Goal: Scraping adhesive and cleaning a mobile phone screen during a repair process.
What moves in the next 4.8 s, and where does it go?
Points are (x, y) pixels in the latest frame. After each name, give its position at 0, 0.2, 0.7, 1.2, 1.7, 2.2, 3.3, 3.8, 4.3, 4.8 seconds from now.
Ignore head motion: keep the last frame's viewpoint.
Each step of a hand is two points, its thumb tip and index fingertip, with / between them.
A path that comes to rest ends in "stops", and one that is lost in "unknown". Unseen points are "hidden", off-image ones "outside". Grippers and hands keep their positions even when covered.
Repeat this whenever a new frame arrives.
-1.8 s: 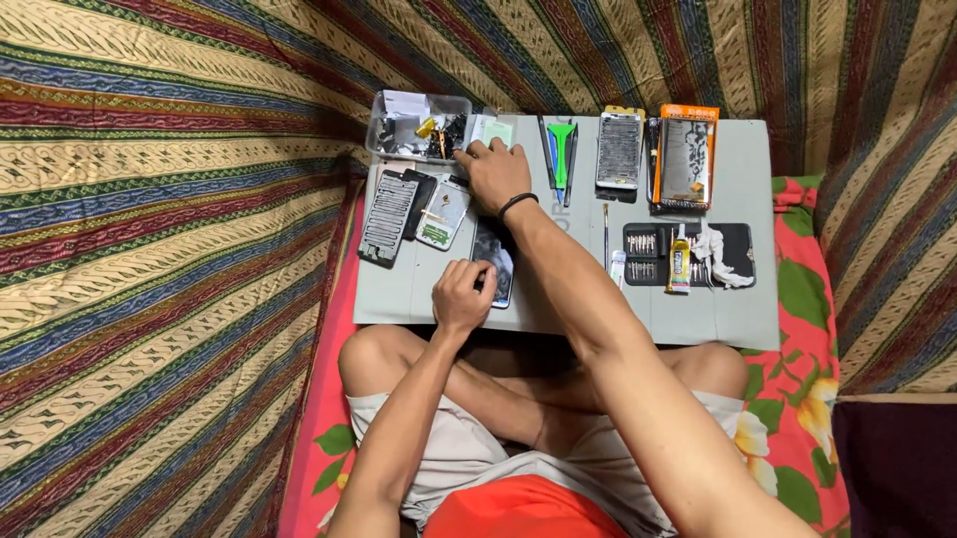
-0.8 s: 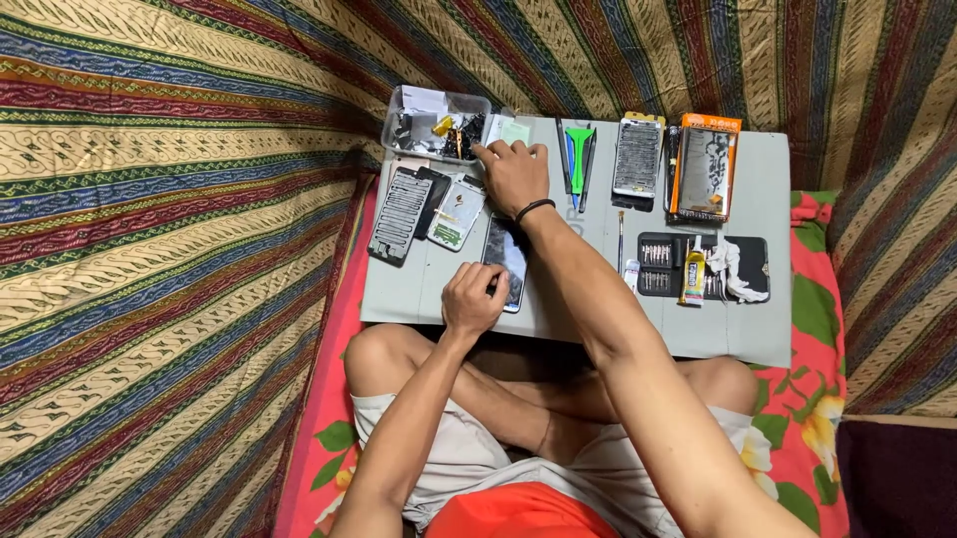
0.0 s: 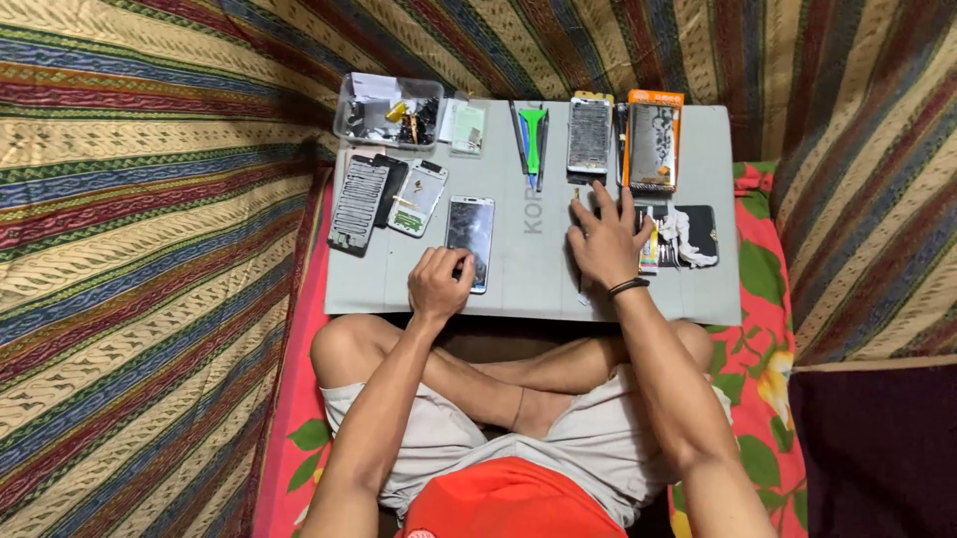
right hand: (574, 230)/(574, 208) (567, 236)/(569, 215) (557, 237)/(560, 213) (560, 230)/(563, 207) (566, 231)/(563, 210) (522, 176)/(517, 154) (451, 137)/(451, 141) (577, 190)/(579, 166) (663, 241)/(679, 219) (686, 241)/(717, 214)

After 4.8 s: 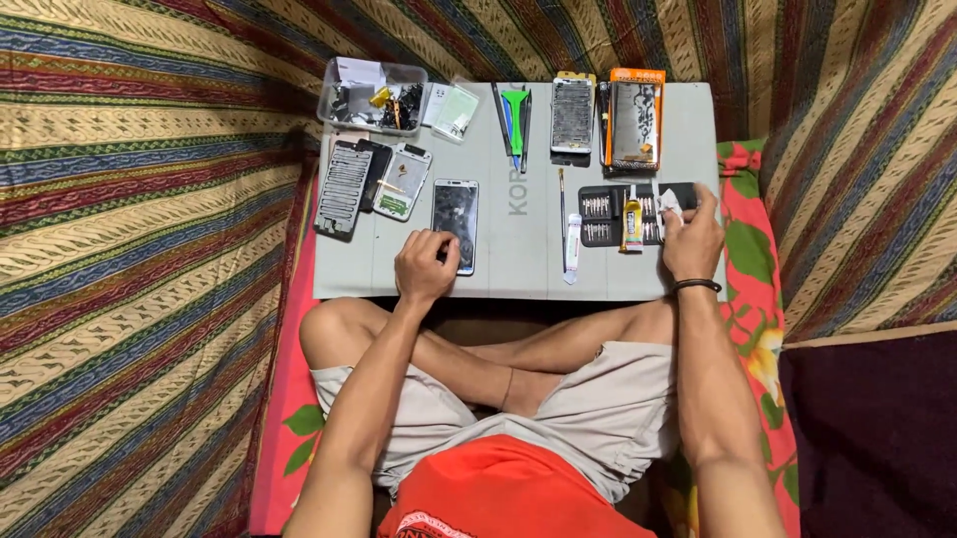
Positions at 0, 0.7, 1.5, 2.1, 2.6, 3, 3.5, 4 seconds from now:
white-framed smartphone: (455, 226) (457, 226) (497, 227) stops
crumpled white tissue: (671, 208) (677, 206) (654, 186) (534, 218) (555, 217) (573, 216) (559, 224) (526, 216)
left hand: (455, 241)/(453, 242) (442, 232)/(442, 232) (491, 262)/(496, 233) (499, 257)/(481, 225) stops
right hand: (670, 217)/(698, 189) (675, 214)/(691, 213) (666, 201)/(655, 180) (536, 223)/(533, 214) (536, 227)/(536, 226) (580, 194)/(574, 186) (573, 197)/(564, 195) (540, 226)/(527, 219)

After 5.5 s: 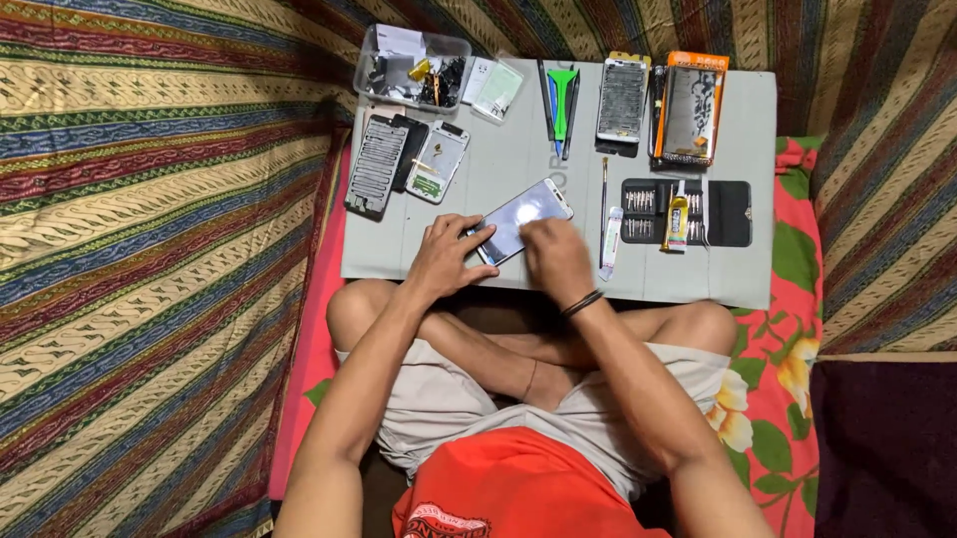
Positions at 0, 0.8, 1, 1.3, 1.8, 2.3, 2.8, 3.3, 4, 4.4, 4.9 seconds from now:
crumpled white tissue: hidden hidden hidden hidden (555, 220) (552, 222) (550, 220) (547, 208) hidden hidden (532, 190)
left hand: (498, 275)/(495, 231) (498, 275)/(494, 232) (500, 276)/(495, 232) (497, 274)/(494, 231) (499, 274)/(494, 232) (499, 275)/(494, 232) (500, 273)/(489, 230) (501, 271)/(481, 220) stops
right hand: (529, 238)/(523, 233) (541, 242)/(532, 236) (537, 246)/(529, 241) (562, 232)/(552, 227) (567, 227)/(559, 221) (563, 231)/(555, 225) (563, 226)/(555, 222) (557, 218)/(549, 212) (494, 252)/(484, 247) (525, 217)/(519, 212) (539, 197)/(534, 191)

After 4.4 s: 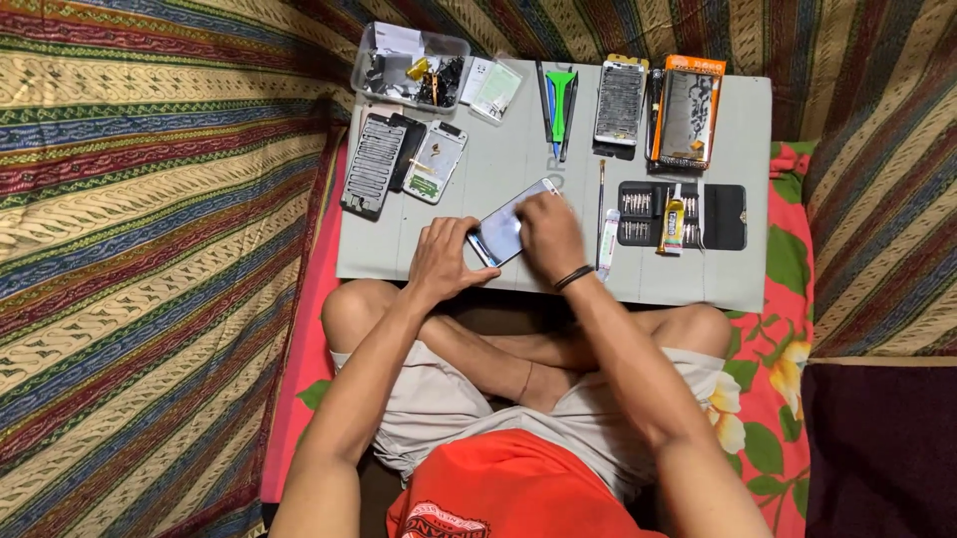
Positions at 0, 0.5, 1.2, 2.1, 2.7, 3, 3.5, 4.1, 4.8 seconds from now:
crumpled white tissue: hidden (532, 190) (505, 210) (497, 250) (504, 252) (485, 223) (510, 245) (503, 231) (498, 212)
right hand: (525, 217)/(519, 213) (540, 198)/(534, 192) (512, 220)/(508, 216) (504, 256)/(502, 255) (510, 255)/(509, 260) (493, 223)/(494, 229) (515, 246)/(516, 252) (512, 233)/(509, 236) (507, 213)/(507, 219)

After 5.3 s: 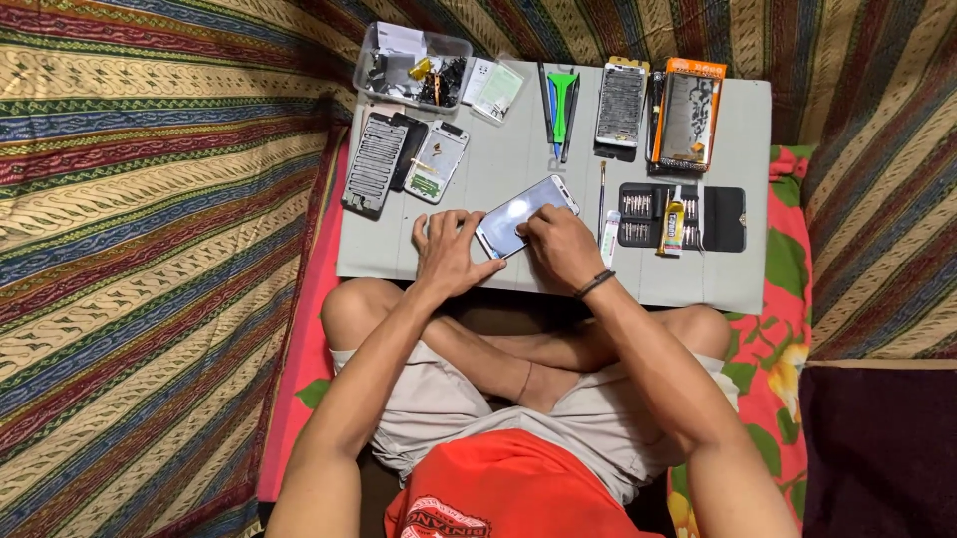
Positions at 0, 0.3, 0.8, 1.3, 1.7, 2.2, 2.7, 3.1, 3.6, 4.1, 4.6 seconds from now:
crumpled white tissue: (520, 230) (510, 207) (524, 210) (540, 226) (541, 218) (540, 191) (543, 189) (554, 224) (561, 220) (507, 256) (534, 240)
right hand: (527, 231)/(526, 238) (520, 209)/(517, 212) (533, 213)/(532, 215) (549, 229)/(548, 229) (553, 223)/(548, 220) (550, 197)/(545, 194) (553, 189)/(547, 188) (565, 230)/(558, 229) (574, 228)/(565, 225) (517, 265)/(510, 260) (542, 247)/(534, 241)

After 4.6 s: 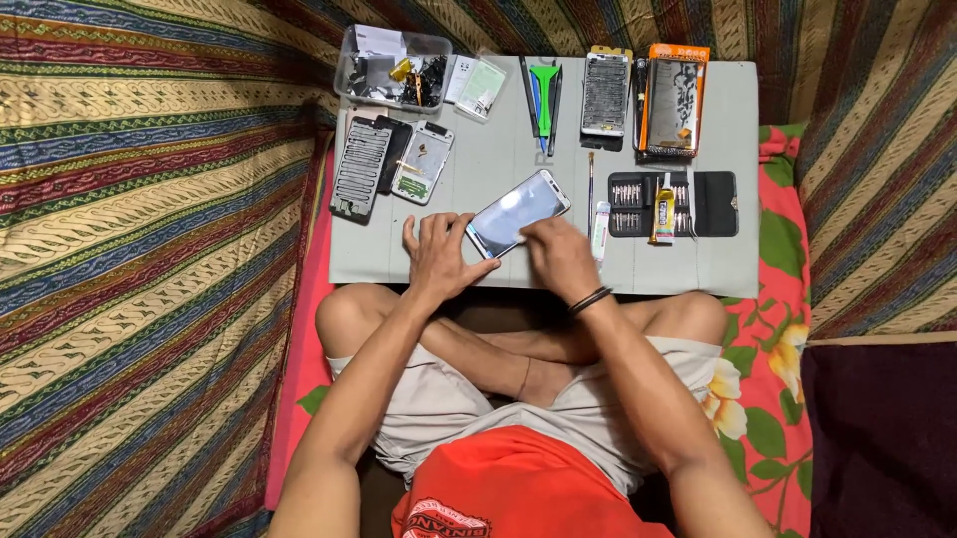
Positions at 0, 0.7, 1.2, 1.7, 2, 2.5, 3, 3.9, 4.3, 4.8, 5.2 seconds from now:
crumpled white tissue: (523, 235) (496, 249) (545, 210) (543, 215) (543, 216) (540, 223) (523, 238) (485, 234) (499, 255) (480, 217) (492, 251)
right hand: (532, 240)/(524, 235) (510, 256)/(503, 253) (556, 217)/(548, 213) (552, 223)/(546, 219) (552, 225)/(546, 218) (548, 231)/(542, 226) (522, 248)/(523, 241) (489, 241)/(493, 239) (502, 258)/(508, 259) (485, 219)/(496, 221) (498, 257)/(509, 260)

